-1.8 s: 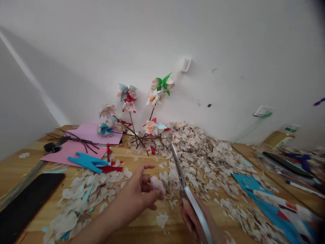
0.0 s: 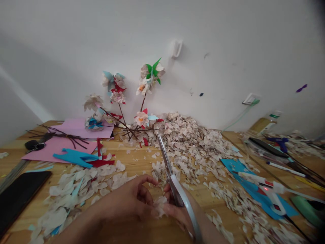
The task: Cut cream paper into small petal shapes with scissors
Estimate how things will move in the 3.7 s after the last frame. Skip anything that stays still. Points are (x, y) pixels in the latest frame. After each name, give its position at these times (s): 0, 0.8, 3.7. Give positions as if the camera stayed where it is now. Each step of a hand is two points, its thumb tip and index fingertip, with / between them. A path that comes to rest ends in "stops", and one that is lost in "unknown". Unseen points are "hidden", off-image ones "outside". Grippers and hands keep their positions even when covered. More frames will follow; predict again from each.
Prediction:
cream paper piece: (160, 205) (163, 196) (147, 173)
left hand: (155, 215)/(157, 187) (164, 203)/(159, 180) (151, 169)/(140, 162)
right hand: (164, 207)/(165, 192) (164, 200)/(170, 186) unknown

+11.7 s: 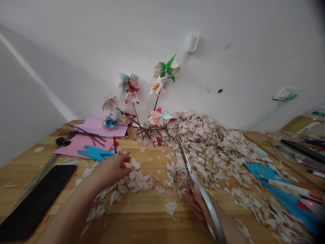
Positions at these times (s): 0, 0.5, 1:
left hand: (131, 167)/(133, 162) (154, 190)/(162, 179) (158, 184)/(160, 169)
right hand: (192, 184)/(192, 202) (191, 182)/(188, 193) unknown

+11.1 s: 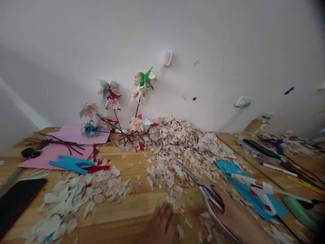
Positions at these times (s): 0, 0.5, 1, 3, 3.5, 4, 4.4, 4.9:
silver scissors: (201, 184) (193, 181) (179, 172) (165, 178) stops
cream paper scrap: hidden hidden (156, 188) (156, 197) (152, 195) (152, 195) (151, 196) (149, 193)
left hand: (172, 233)/(180, 218) (148, 186)/(156, 176) (152, 184)/(149, 172) (154, 212)/(150, 188) (152, 200)/(145, 184) (151, 198)/(143, 184) (151, 196)/(144, 181) (151, 192)/(143, 179)
right hand: (206, 210)/(208, 192) (197, 198)/(195, 193) (173, 187)/(180, 186) (154, 200)/(161, 185) (157, 199)/(162, 186) stops

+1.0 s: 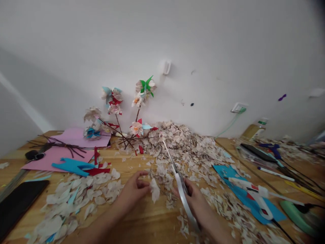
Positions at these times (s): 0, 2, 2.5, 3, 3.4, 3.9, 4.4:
silver scissors: (177, 174) (164, 180) stops
cream paper scrap: (155, 190) (154, 198) (151, 196) stops
left hand: (152, 185)/(149, 175) (153, 212)/(149, 189) (151, 201)/(144, 186) (150, 199)/(142, 186) (150, 197)/(144, 183) (151, 193)/(143, 180) (152, 198)/(144, 182)
right hand: (171, 189)/(178, 188) (153, 201)/(160, 187) (156, 200)/(161, 188) stops

